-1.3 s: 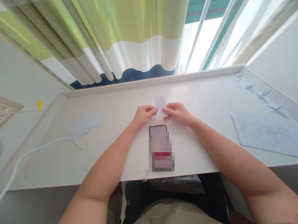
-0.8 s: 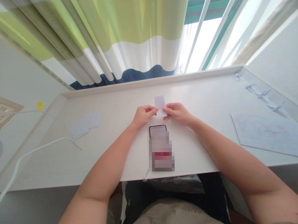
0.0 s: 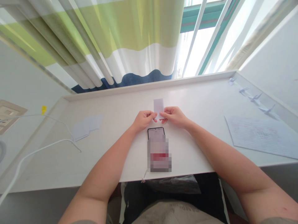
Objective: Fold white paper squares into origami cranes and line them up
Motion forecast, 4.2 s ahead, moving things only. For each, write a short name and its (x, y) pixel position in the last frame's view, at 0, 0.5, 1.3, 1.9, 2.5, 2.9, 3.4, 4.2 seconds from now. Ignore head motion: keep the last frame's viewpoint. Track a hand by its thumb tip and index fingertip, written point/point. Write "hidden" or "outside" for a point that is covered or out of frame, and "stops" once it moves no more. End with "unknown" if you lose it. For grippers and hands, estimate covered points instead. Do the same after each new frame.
small white paper square: (159, 109) (160, 108) (162, 113) (156, 107) (160, 115) (157, 112) (155, 111) (159, 111)
left hand: (159, 113)/(156, 120) (159, 112)/(157, 118) (162, 117)/(156, 126) (158, 111)/(155, 120) (159, 114)/(156, 120) (157, 110)/(154, 115) (159, 111)/(153, 117) (156, 111)/(155, 111)
right hand: (158, 113)/(161, 117) (158, 114)/(160, 117) (162, 106)/(164, 115) (158, 112)/(162, 122) (160, 112)/(166, 121) (157, 111)/(160, 112) (154, 116)/(156, 117) (163, 110)/(160, 109)

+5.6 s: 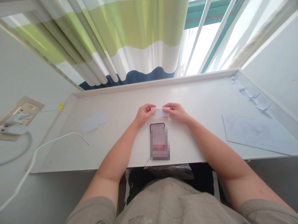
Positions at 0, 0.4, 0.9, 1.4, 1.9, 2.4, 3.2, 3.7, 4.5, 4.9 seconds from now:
left hand: (158, 111)/(156, 108) (158, 110)/(157, 109) (159, 112)/(158, 112) (160, 111)/(159, 113) (160, 112)/(159, 113) (161, 112)/(158, 114) (161, 113)/(159, 114) (161, 111)/(158, 114) (162, 111)/(158, 117) (159, 109)/(154, 117)
right hand: (162, 109)/(162, 109) (161, 111)/(162, 110) (161, 113)/(161, 111) (161, 114)/(161, 112) (161, 115)/(161, 112) (161, 114)/(160, 113) (161, 113)/(162, 116) stops

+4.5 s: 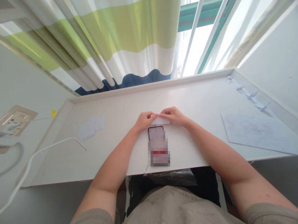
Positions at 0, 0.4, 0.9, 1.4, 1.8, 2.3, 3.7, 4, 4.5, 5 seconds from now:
small white paper square: (160, 120) (158, 119) (155, 107) (155, 108) (155, 109) (157, 113) (159, 114) (160, 113) (161, 113) (156, 109)
left hand: (159, 114)/(156, 120) (156, 112)/(151, 120) (158, 112)/(156, 116) (155, 110)/(151, 117) (156, 110)/(150, 119) (158, 112)/(152, 119) (160, 115)/(154, 122) (160, 115)/(158, 123) (161, 116)/(158, 124) (157, 111)/(155, 119)
right hand: (158, 115)/(161, 119) (160, 114)/(161, 119) (160, 104)/(162, 109) (157, 113)/(162, 120) (155, 114)/(162, 120) (155, 113)/(161, 119) (160, 107)/(164, 116) (162, 106)/(163, 114) (164, 103)/(165, 110) (157, 112)/(164, 120)

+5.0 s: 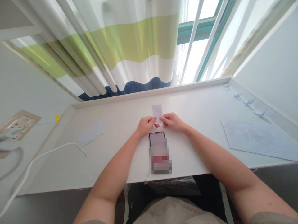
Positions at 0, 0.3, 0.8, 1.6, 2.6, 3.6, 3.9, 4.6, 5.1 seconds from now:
left hand: (158, 117)/(156, 125) (157, 116)/(154, 122) (159, 119)/(155, 125) (160, 120)/(155, 123) (156, 116)/(157, 115) (158, 115)/(158, 113) (156, 112)/(155, 113) (155, 113)/(154, 112) (157, 116)/(157, 114)
right hand: (158, 118)/(165, 126) (158, 119)/(165, 126) (160, 115)/(165, 123) (158, 117)/(158, 121) (163, 114)/(161, 113) (162, 112)/(161, 112) (161, 110)/(161, 112) (162, 112)/(161, 112) (163, 114)/(162, 114)

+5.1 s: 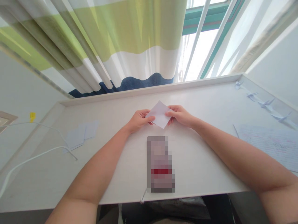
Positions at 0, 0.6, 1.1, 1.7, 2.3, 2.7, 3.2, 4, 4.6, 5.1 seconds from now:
small white paper square: (160, 114) (159, 116) (160, 116) (160, 117) (160, 118) (160, 118) (161, 121) (162, 122) (163, 123) (161, 121)
left hand: (157, 118)/(157, 115) (152, 116)/(154, 114) (157, 116)/(154, 112) (158, 118)/(154, 112) (158, 118)/(155, 114) (158, 119)/(155, 115) (163, 122)/(160, 118) (162, 122)/(161, 120) (161, 117)/(158, 121) (157, 116)/(155, 119)
right hand: (164, 115)/(162, 115) (166, 113)/(163, 113) (162, 113)/(162, 109) (161, 115)/(162, 112) (161, 115)/(162, 112) (161, 116)/(163, 113) (162, 118)/(162, 121) (163, 120)/(163, 121) (162, 118)/(164, 120) (166, 117)/(172, 121)

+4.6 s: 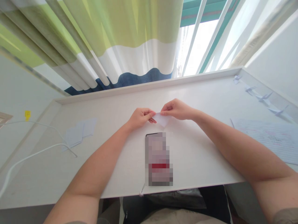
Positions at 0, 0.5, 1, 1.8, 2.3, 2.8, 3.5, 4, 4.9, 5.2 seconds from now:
small white paper square: (161, 119) (159, 117) (156, 106) (161, 115) (162, 119) (159, 110) (160, 106) (158, 106) (158, 112) (157, 111)
left hand: (159, 113)/(156, 117) (155, 112)/(153, 115) (151, 102)/(150, 103) (158, 115)/(156, 119) (159, 118)/(157, 122) (156, 111)/(155, 115) (153, 105)/(150, 112) (155, 108)/(152, 110) (149, 110)/(153, 111) (154, 112)/(153, 106)
right hand: (160, 114)/(162, 116) (164, 113)/(170, 117) (161, 103)/(166, 108) (160, 105)/(163, 111) (159, 104)/(162, 111) (160, 104)/(162, 105) (164, 104)/(164, 106) (162, 108)/(165, 106) (163, 106)/(164, 109) (161, 109)/(164, 104)

